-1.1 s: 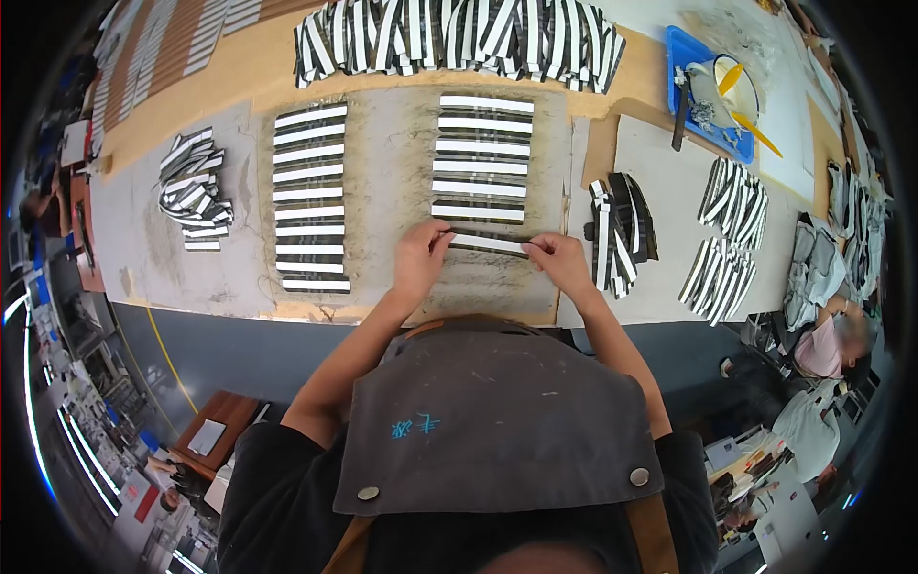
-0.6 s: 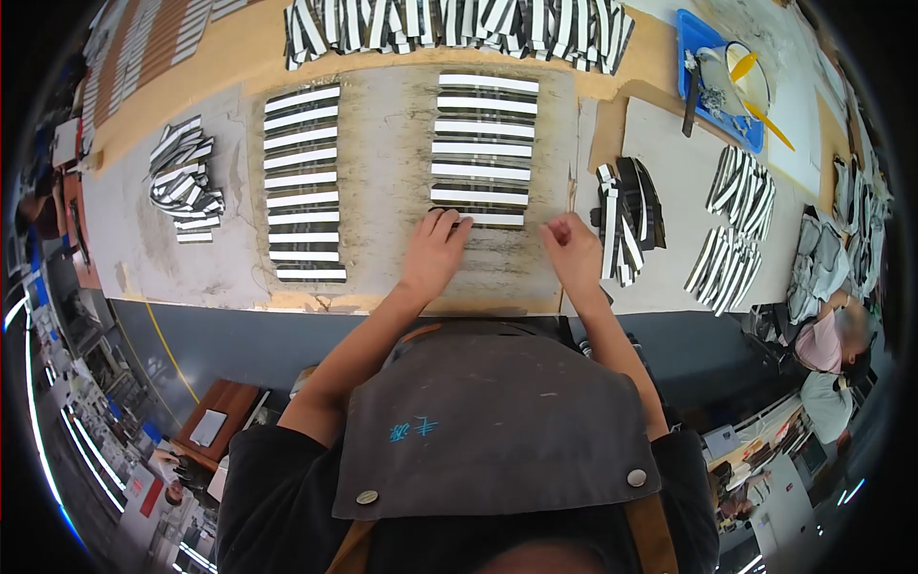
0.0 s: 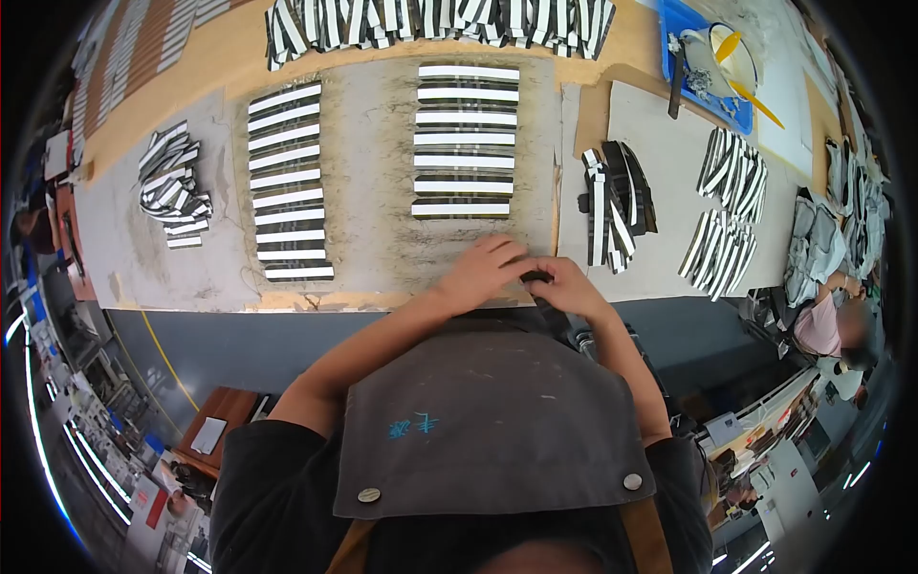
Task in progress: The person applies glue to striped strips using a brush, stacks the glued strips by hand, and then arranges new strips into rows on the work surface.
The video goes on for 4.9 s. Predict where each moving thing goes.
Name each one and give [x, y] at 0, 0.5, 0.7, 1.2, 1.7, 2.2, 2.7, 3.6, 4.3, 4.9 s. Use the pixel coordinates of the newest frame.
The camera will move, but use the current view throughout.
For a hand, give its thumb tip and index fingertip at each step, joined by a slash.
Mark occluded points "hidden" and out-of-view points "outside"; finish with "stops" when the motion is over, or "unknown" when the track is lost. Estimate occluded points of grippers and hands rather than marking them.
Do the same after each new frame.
black strip with white stripe: [545, 283] [506, 279] [488, 269] [469, 228] [462, 231] stops
black strip with white stripe: hidden hidden hidden hidden hidden hidden hidden [600, 215] [594, 235] [467, 262]
small bunch of black striped strips: [627, 184] [627, 184] [627, 184] [627, 184] [627, 184] [627, 184] [624, 172] [606, 219] [625, 201] [634, 197]
left hand: [510, 275]/[537, 258] [465, 277]/[470, 269] [453, 267]/[454, 257] [432, 239]/[434, 232] [428, 238]/[431, 233] [444, 264]/[458, 245] [483, 244]/[507, 224] [573, 201]/[577, 210] [565, 233]/[567, 223] [432, 265]/[435, 261]
right hand: [529, 287]/[524, 282] [483, 287]/[496, 294] [485, 274]/[486, 277] [505, 240]/[509, 245] [495, 244]/[488, 228] [563, 212]/[562, 196] [627, 183]/[638, 165] [605, 231]/[610, 202] [637, 226]/[637, 201] [499, 274]/[501, 255]

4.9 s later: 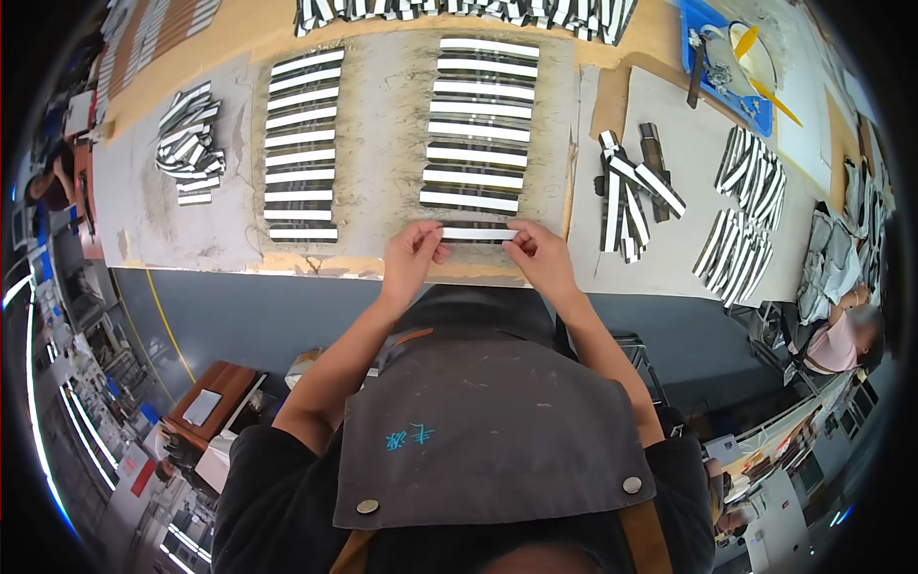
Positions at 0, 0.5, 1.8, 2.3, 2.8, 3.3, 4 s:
black strip with white stripe: [475, 234] [457, 222] [467, 222] stops
black strip with white stripe: [660, 188] [660, 188] [544, 233] [463, 248] [465, 245] [463, 246] [469, 263]
left hand: [438, 232]/[441, 229] [420, 224]/[414, 210] [507, 252]/[508, 229] [426, 241]/[424, 233] [461, 264]/[461, 230] [454, 287]/[459, 255] [462, 333]/[467, 313]
right hand: [507, 248]/[510, 229] [494, 255]/[491, 233] [550, 238]/[546, 228] [499, 252]/[503, 248] [501, 247]/[505, 243] [497, 261]/[499, 253] outside

